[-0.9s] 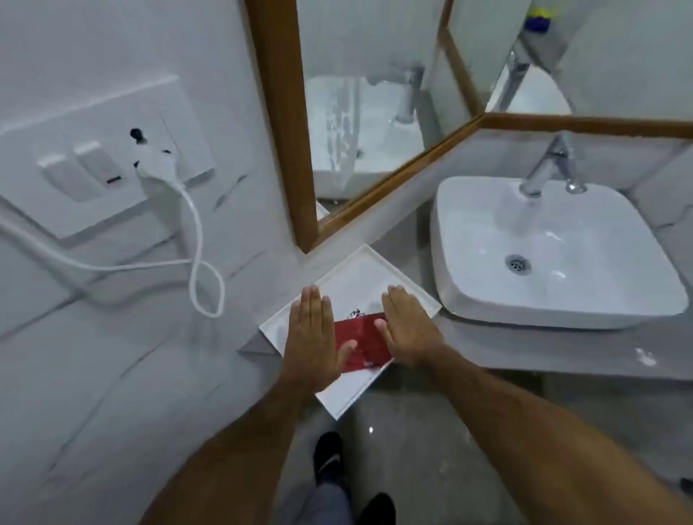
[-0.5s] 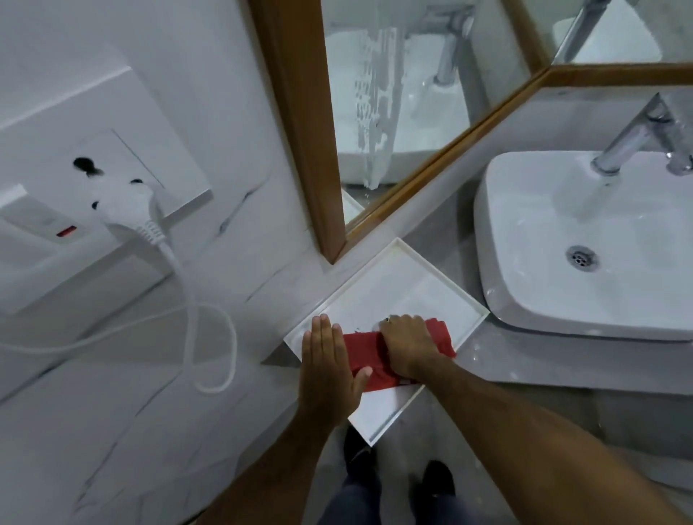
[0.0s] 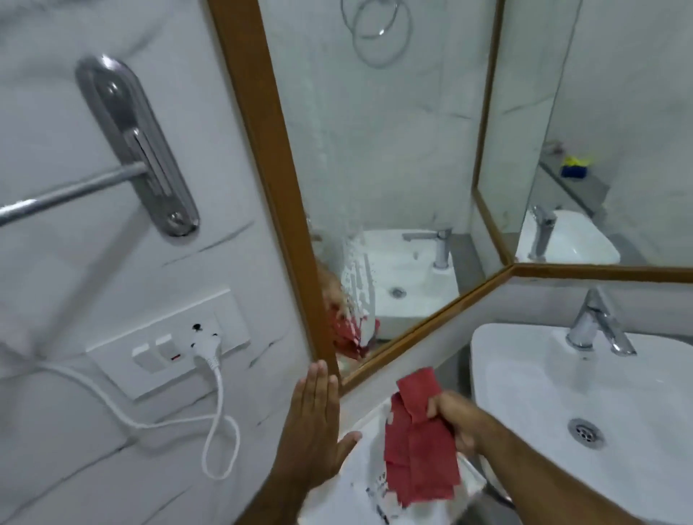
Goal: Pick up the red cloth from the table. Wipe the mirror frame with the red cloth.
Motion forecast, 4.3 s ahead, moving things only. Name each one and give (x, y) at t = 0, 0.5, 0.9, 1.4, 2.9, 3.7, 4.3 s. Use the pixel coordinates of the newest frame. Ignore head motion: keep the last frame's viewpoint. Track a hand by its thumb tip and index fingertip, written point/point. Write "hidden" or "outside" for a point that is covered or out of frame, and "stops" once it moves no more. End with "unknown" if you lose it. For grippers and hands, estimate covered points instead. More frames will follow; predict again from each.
red cloth: (420, 442) outside outside outside outside (364, 134) (384, 227)
left hand: (360, 433)/(329, 383) outside outside outside outside (267, 129)/(237, 19) (283, 195)/(257, 110)
right hand: (432, 428)/(409, 420) outside outside outside outside (338, 176)/(308, 149) (377, 255)/(348, 263)

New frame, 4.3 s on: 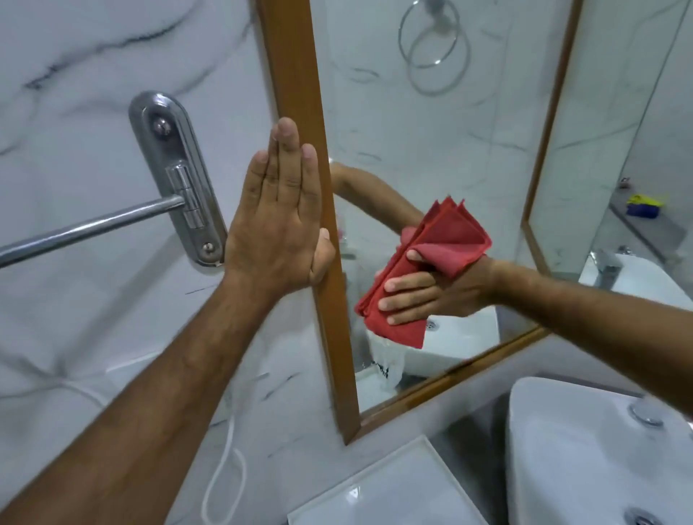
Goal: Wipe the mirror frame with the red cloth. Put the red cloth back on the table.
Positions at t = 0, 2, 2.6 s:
red cloth: (424, 268) outside outside
left hand: (318, 229)/(300, 142) (350, 440)/(348, 374) outside/(359, 505)
right hand: (413, 293)/(381, 301) outside outside

